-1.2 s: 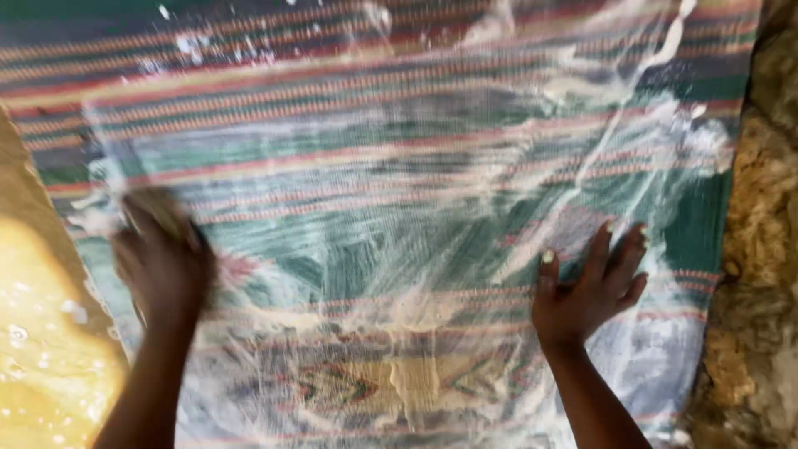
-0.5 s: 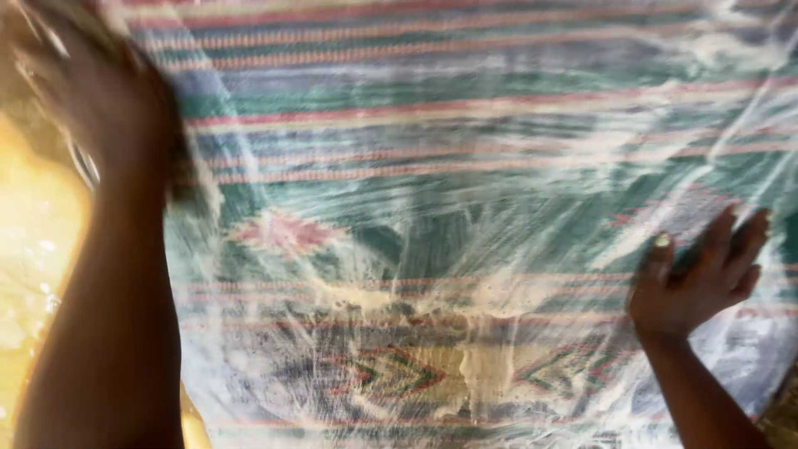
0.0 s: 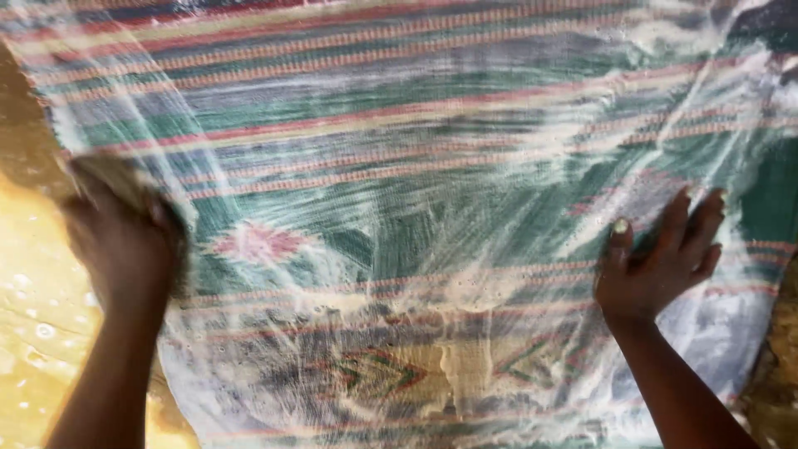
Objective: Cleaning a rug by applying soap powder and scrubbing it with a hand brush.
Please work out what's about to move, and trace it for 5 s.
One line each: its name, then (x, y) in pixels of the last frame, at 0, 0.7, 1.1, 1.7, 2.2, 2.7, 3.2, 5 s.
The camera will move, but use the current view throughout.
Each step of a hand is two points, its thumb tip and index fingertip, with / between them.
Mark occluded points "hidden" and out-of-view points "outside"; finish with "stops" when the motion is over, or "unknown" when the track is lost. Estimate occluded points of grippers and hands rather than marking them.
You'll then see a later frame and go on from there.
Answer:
hand scrub brush: (128, 222) (244, 16) (367, 135) (425, 120) (494, 146) (531, 180) (585, 58) (645, 325)
left hand: (140, 183)/(51, 157) outside (396, 119)/(363, 70) (453, 104)/(444, 31) (526, 133)/(518, 75) (556, 138)/(568, 83) (629, 76)/(634, 37) (682, 311)/(738, 286)
right hand: (624, 226)/(682, 194) (616, 225)/(680, 195) (599, 221)/(668, 192) (596, 217)/(661, 187) (605, 212)/(664, 183) (604, 213)/(665, 183) (597, 216)/(664, 186) (635, 345)/(674, 323)

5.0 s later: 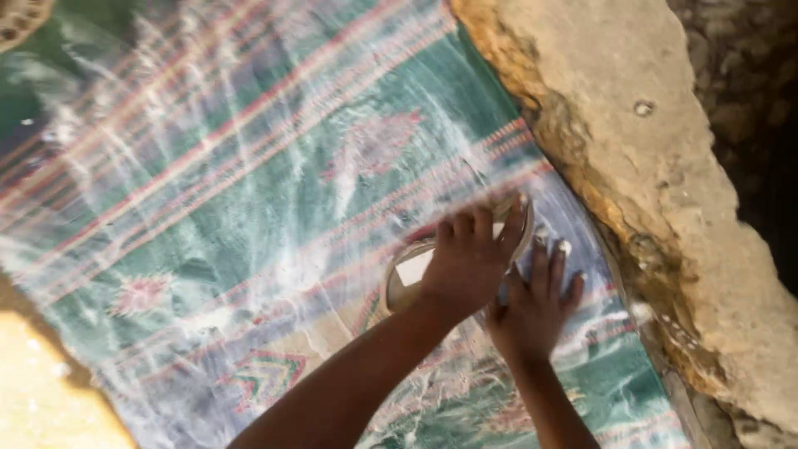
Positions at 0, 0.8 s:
hand scrub brush: (455, 253) (416, 132)
left hand: (493, 227)/(509, 183) (434, 116)/(425, 82)

